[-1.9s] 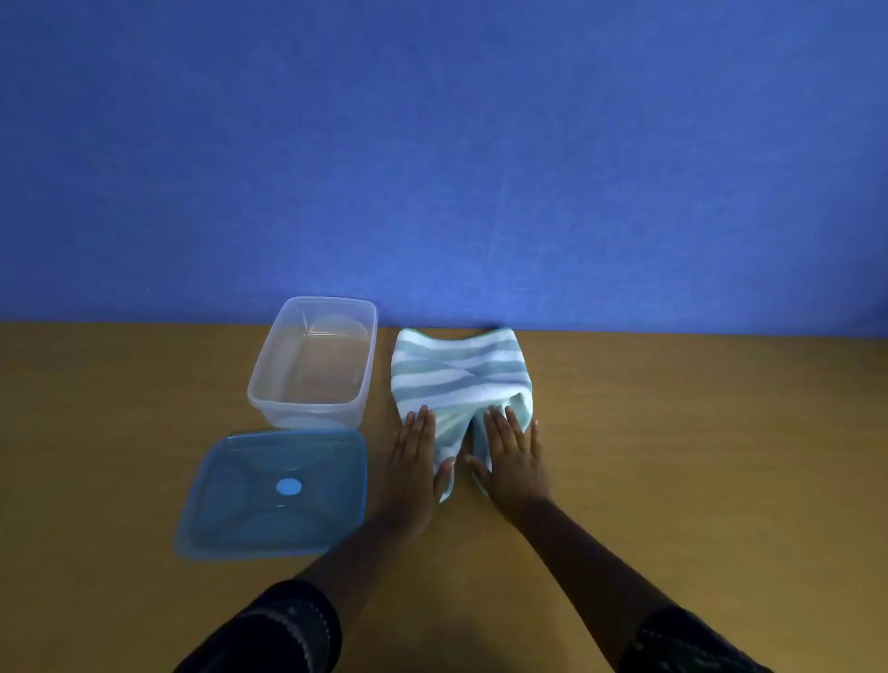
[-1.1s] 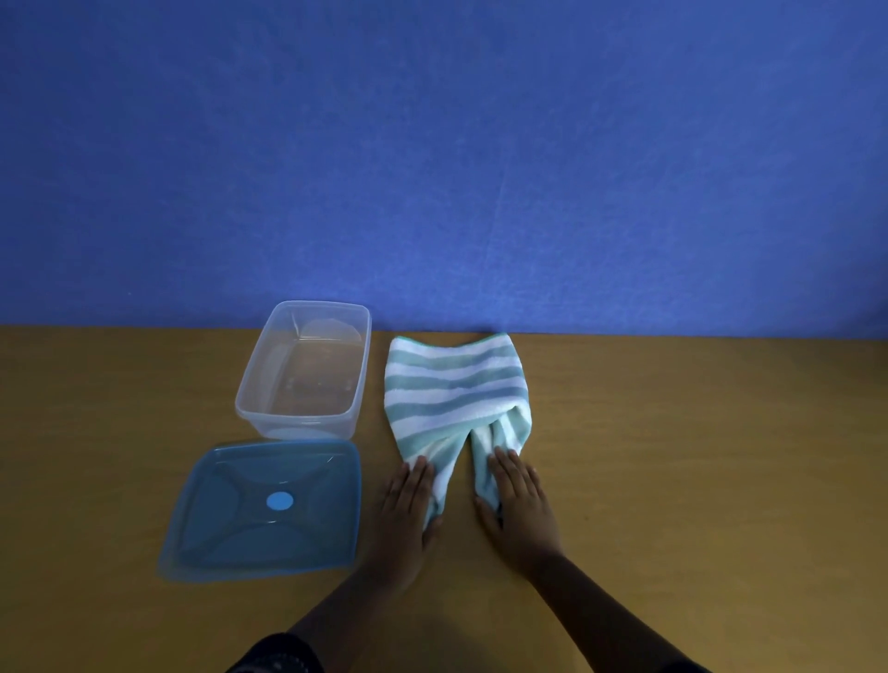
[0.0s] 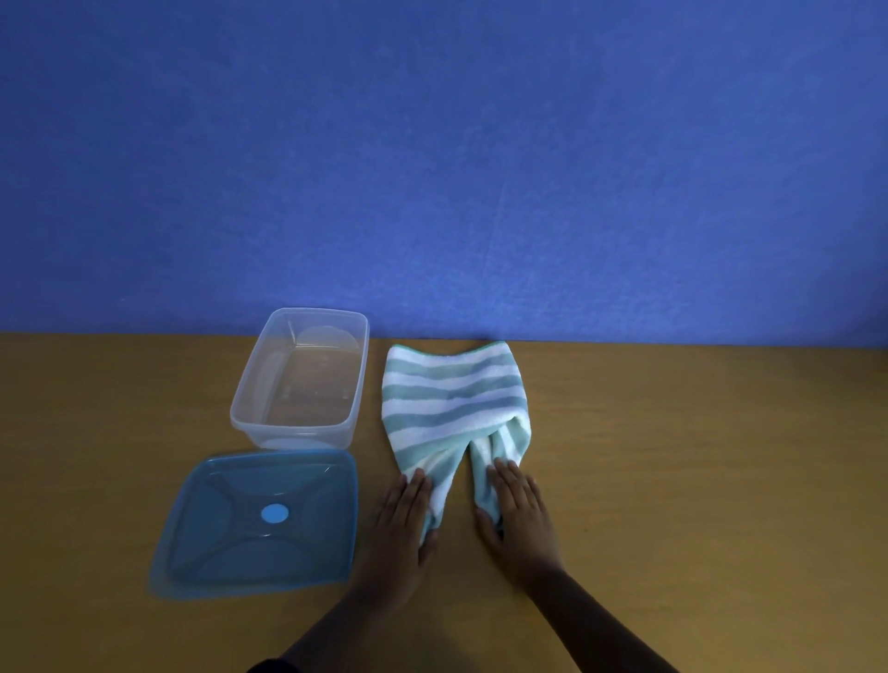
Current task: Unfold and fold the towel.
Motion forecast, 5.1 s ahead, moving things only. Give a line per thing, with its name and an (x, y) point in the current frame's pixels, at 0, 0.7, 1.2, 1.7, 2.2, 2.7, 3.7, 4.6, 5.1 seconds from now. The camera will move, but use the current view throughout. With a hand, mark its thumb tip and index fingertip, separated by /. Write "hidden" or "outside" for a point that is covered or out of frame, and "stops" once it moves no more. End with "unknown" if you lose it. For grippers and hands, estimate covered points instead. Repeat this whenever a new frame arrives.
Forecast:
green and white striped towel: (455, 409) (456, 410) (461, 400) (477, 437) (484, 463) (489, 456) (519, 397) (546, 378) (511, 395)
left hand: (433, 533)/(426, 492) (433, 539)/(427, 494) (449, 436)/(430, 421) (467, 405)/(457, 392) (470, 394)/(472, 385) (487, 390)/(453, 346) (466, 417)/(450, 375) (347, 212)/(361, 226) (385, 209)/(389, 233)
right hand: (477, 507)/(490, 461) (489, 502)/(510, 460) (447, 460)/(463, 407) (474, 383)/(477, 388) (458, 424)/(458, 374) (466, 379)/(472, 386) (597, 256)/(603, 274) (762, 222)/(765, 239) (688, 232)/(706, 243)

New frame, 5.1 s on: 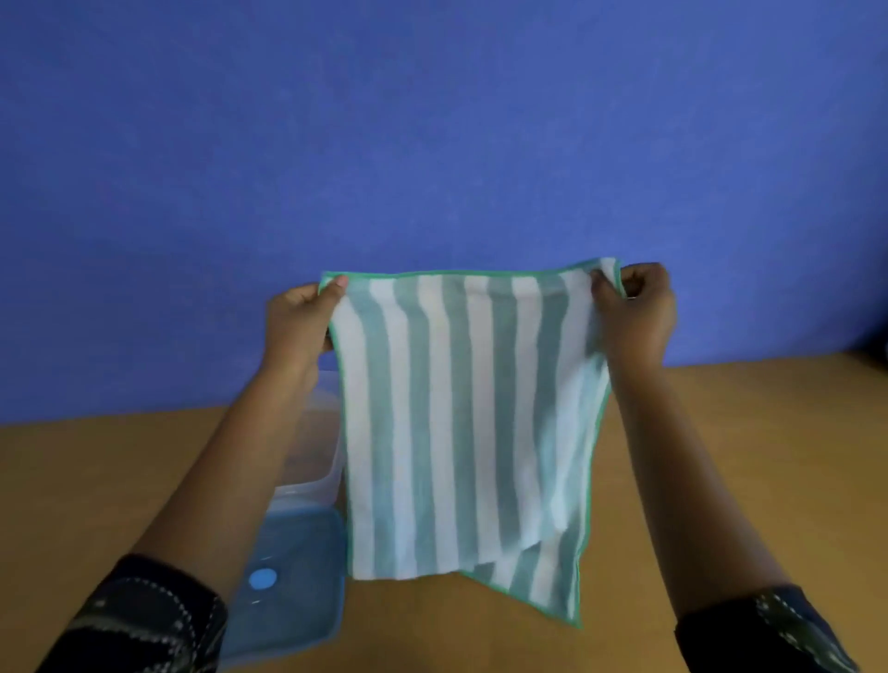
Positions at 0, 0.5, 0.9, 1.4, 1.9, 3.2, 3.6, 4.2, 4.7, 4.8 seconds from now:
green and white striped towel: (469, 430) (477, 475) (468, 475) (450, 478) (454, 471) (552, 402) (565, 386) (495, 436) (503, 414) (470, 465)
left hand: (344, 280)/(348, 299) (452, 311)/(465, 343) (435, 310)/(449, 344) (444, 303)/(439, 346) (486, 316)/(458, 306) (449, 491)/(448, 493) (404, 496)/(404, 490) (335, 474)/(336, 461) (357, 467)/(364, 460) (378, 529)/(386, 528)
right hand: (598, 274)/(612, 282) (469, 318)/(479, 320) (471, 328)/(472, 324) (462, 340)/(447, 323) (486, 296)/(486, 287) (678, 201)/(683, 200) (724, 240)/(726, 246) (664, 362)/(671, 371) (651, 409)/(651, 410) (637, 449)/(634, 449)

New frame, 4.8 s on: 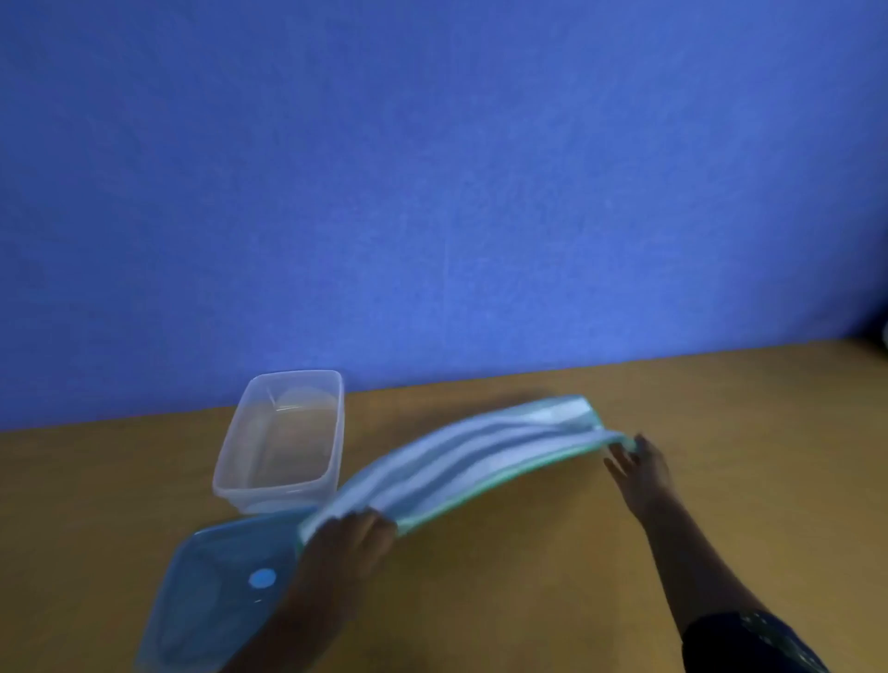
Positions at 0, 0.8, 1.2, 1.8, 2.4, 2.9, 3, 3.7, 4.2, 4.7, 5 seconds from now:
green and white striped towel: (465, 462) (449, 519) (491, 497) (454, 525) (451, 528) (440, 542) (439, 547) (457, 561) (460, 538) stops
right hand: (632, 441)/(629, 442) (575, 463)/(580, 458) (604, 422)/(599, 410) (449, 588)/(422, 580) (437, 542)/(429, 523) (411, 636)/(395, 588) (425, 573)/(416, 539) (516, 525)/(524, 515) (528, 513)/(535, 499) (449, 527)/(445, 493) (463, 512)/(477, 468)

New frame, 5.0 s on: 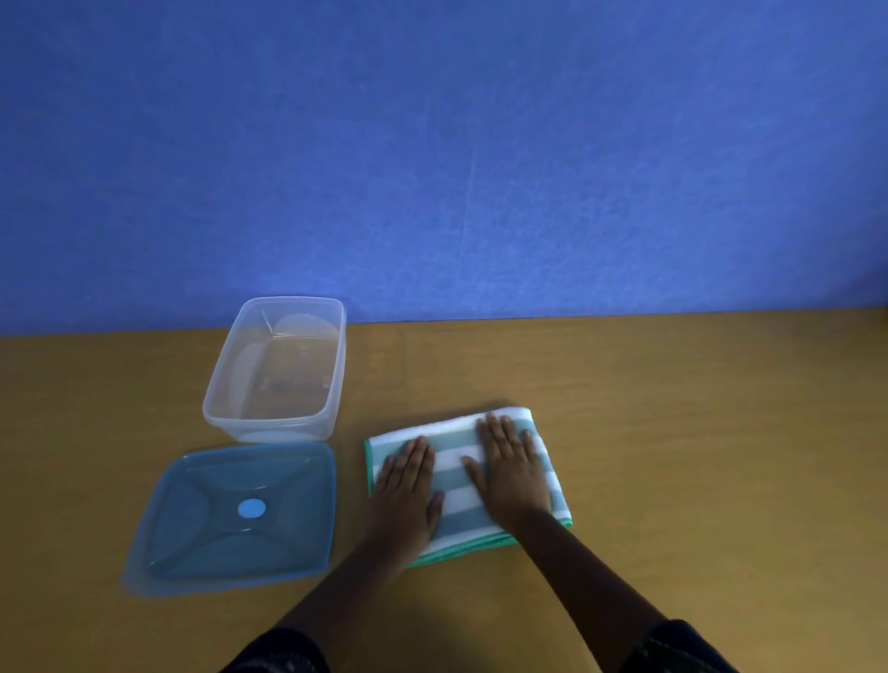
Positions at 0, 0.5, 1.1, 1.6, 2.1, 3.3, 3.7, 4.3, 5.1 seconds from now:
green and white striped towel: (463, 483) (460, 482) (458, 490) (441, 496) (459, 481) (435, 490) (448, 463) (469, 469) (446, 491)
left hand: (440, 500)/(428, 471) (419, 507)/(389, 465) (392, 469)/(377, 489) (397, 473)/(381, 473) (383, 468)/(359, 461) (406, 476)/(404, 472) (442, 449)/(452, 434) (450, 423)/(456, 416) (442, 464)/(462, 423)
right hand: (466, 456)/(484, 414) (515, 433)/(542, 407) (511, 449)/(531, 420) (478, 472)/(475, 417) (525, 438)/(519, 438) (458, 461)/(468, 401) (441, 438)/(453, 378) (465, 399)/(436, 382) (440, 433)/(455, 363)

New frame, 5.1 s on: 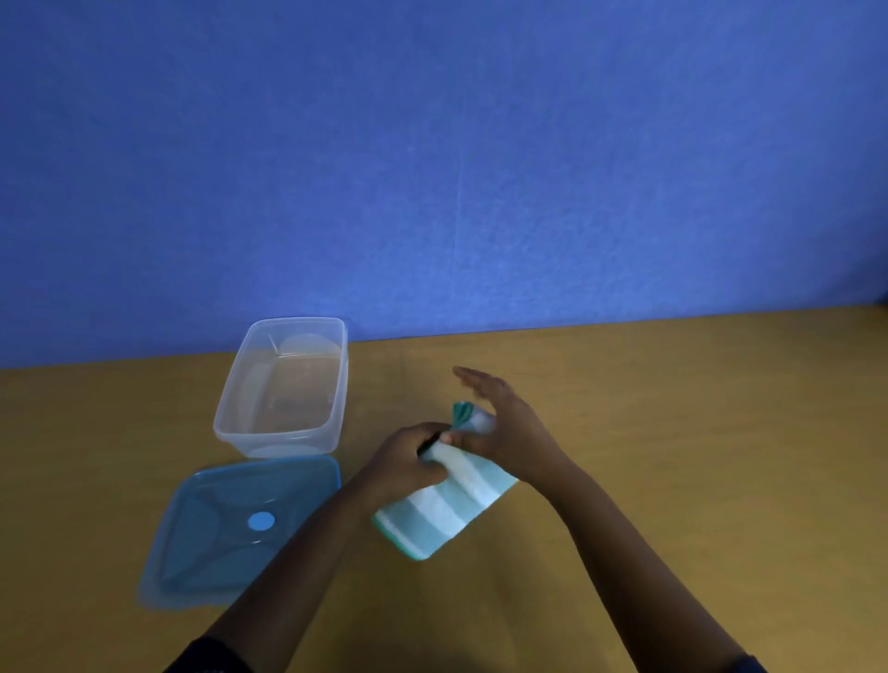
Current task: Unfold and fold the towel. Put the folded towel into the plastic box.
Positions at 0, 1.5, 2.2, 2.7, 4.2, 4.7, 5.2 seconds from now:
green and white striped towel: (447, 493) (452, 437) (465, 452) (472, 445) (448, 457) (449, 462) (450, 481)
clear plastic box: (286, 387) (286, 387) (286, 387) (298, 381) (454, 453) (452, 470) (452, 470)
left hand: (443, 467)/(461, 428) (405, 391)/(406, 394) (382, 411)/(379, 394) (325, 428)/(338, 402) (426, 501)/(426, 461) (425, 468)/(425, 442) (357, 500)/(324, 489)
right hand: (439, 437)/(451, 370) (507, 372)/(524, 338) (465, 421)/(467, 418) (476, 409)/(481, 407) (431, 484)/(444, 412) (430, 523)/(428, 432) (448, 446)/(460, 396)

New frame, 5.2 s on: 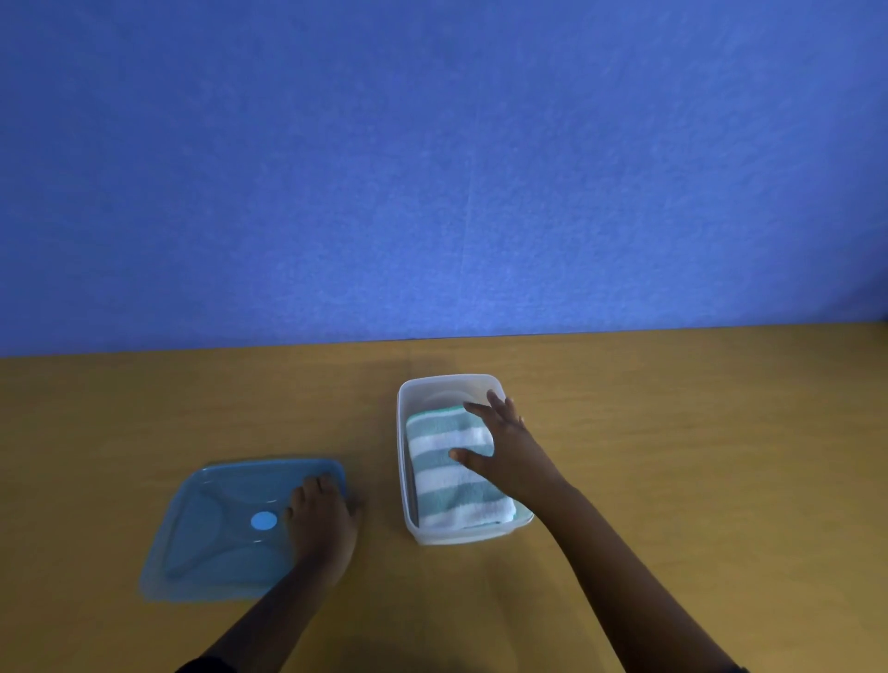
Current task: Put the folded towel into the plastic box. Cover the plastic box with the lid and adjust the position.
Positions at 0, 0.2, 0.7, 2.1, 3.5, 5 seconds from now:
clear plastic box: (461, 459) (461, 459) (461, 459) (461, 459) (461, 459) (427, 472)
blue plastic lid: (254, 527) (256, 520) (330, 366) (473, 393) (438, 439) (433, 458)
left hand: (358, 498)/(326, 486) (347, 484)/(334, 469) (385, 413)/(380, 417) (415, 434)/(418, 437) (382, 426)/(377, 417) (376, 461)/(366, 426)
right hand: (451, 446)/(464, 398) (454, 440)/(462, 403) (458, 439)/(461, 408) (533, 396)/(518, 388) (488, 409)/(491, 395) (483, 436)/(494, 411)

